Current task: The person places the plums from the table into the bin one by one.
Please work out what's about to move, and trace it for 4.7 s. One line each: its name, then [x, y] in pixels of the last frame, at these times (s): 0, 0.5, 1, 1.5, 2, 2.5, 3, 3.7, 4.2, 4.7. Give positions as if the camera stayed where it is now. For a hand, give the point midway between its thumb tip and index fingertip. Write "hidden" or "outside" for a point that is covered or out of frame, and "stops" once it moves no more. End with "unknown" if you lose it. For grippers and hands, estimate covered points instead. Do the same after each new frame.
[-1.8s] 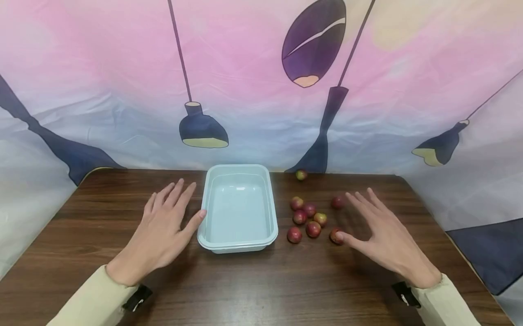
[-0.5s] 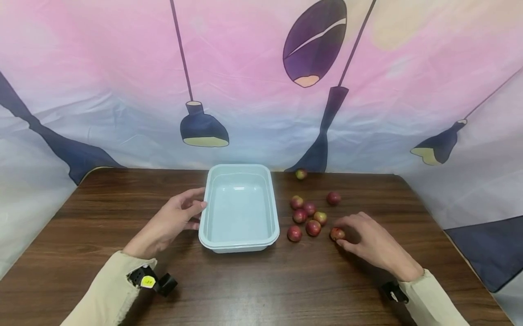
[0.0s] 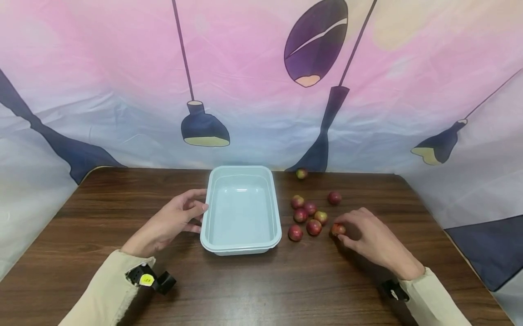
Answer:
red plum: [337, 230] [336, 222] [328, 217] [318, 212] [306, 209] [294, 208] [283, 210] [272, 217] [260, 237] [260, 237]
right hand: [331, 233] [330, 226] [322, 220] [312, 214] [299, 211] [286, 210] [274, 213] [269, 224] [262, 224] [269, 223]

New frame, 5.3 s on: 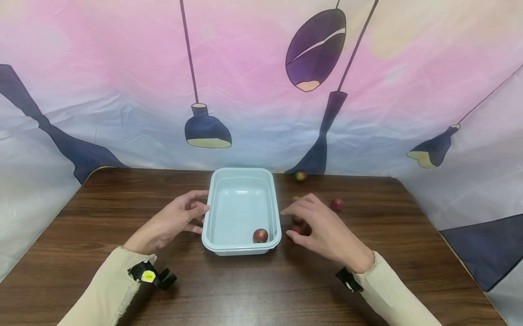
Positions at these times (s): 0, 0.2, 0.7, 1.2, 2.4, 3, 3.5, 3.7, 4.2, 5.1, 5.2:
red plum: [295, 230] [295, 230] [295, 230] [294, 234] [293, 233] [298, 227] [299, 223] [298, 221] [294, 216] [279, 211] [277, 212]
right hand: [279, 224] [282, 225] [286, 232] [288, 234] [287, 236] [290, 231] [291, 228] [290, 227] [287, 222] [272, 217] [271, 218]

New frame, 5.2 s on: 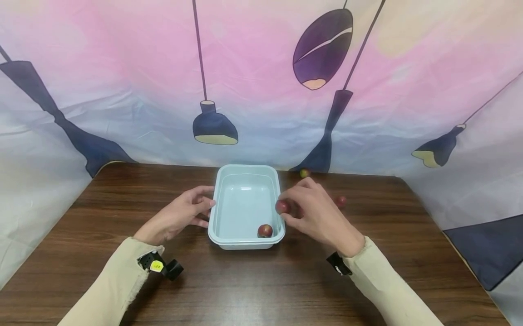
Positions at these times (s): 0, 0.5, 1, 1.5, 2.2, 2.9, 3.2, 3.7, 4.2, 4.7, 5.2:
red plum: [282, 207] [274, 209] [267, 214] [241, 191] stops
right hand: [276, 213] [267, 215] [262, 213] [273, 214] [287, 217] [298, 223] [300, 223] [305, 223] [308, 227] stops

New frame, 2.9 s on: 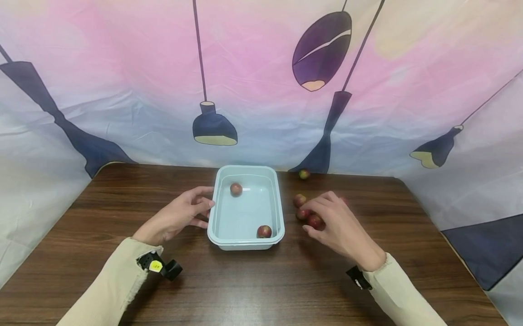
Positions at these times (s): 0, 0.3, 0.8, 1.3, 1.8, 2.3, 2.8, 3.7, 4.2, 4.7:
red plum: [315, 221] [315, 221] [315, 221] [314, 223] [313, 224] [314, 226] [314, 222] [311, 212] [304, 209] [299, 207]
right hand: [297, 224] [299, 224] [304, 223] [307, 227] [307, 228] [306, 229] [306, 226] [303, 214] [297, 213] [291, 210]

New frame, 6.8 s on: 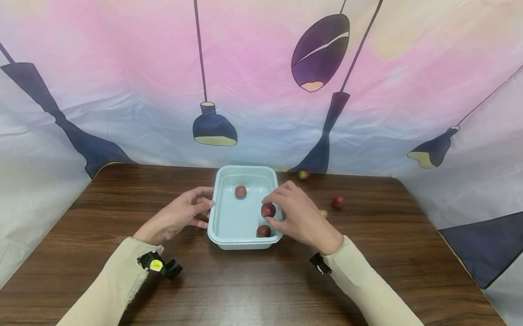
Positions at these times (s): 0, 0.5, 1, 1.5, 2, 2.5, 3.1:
red plum: [268, 210] [242, 197] stops
right hand: [260, 214] [259, 214] [271, 211] [281, 209] [289, 211] stops

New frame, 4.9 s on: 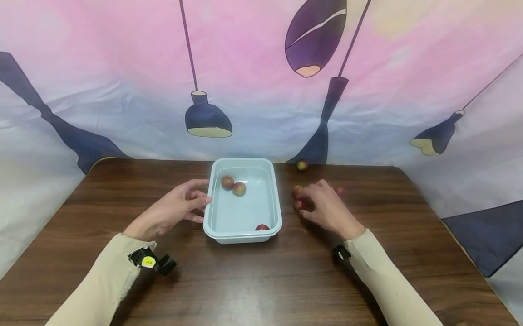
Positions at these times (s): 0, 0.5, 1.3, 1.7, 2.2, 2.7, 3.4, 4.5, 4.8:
red plum: [298, 205] [298, 206] [298, 206] [297, 204] [298, 201] [297, 200] [293, 199] [284, 204] [280, 206]
right hand: [293, 206] [292, 208] [292, 208] [291, 205] [290, 202] [289, 200] [287, 203] [277, 208] [273, 212]

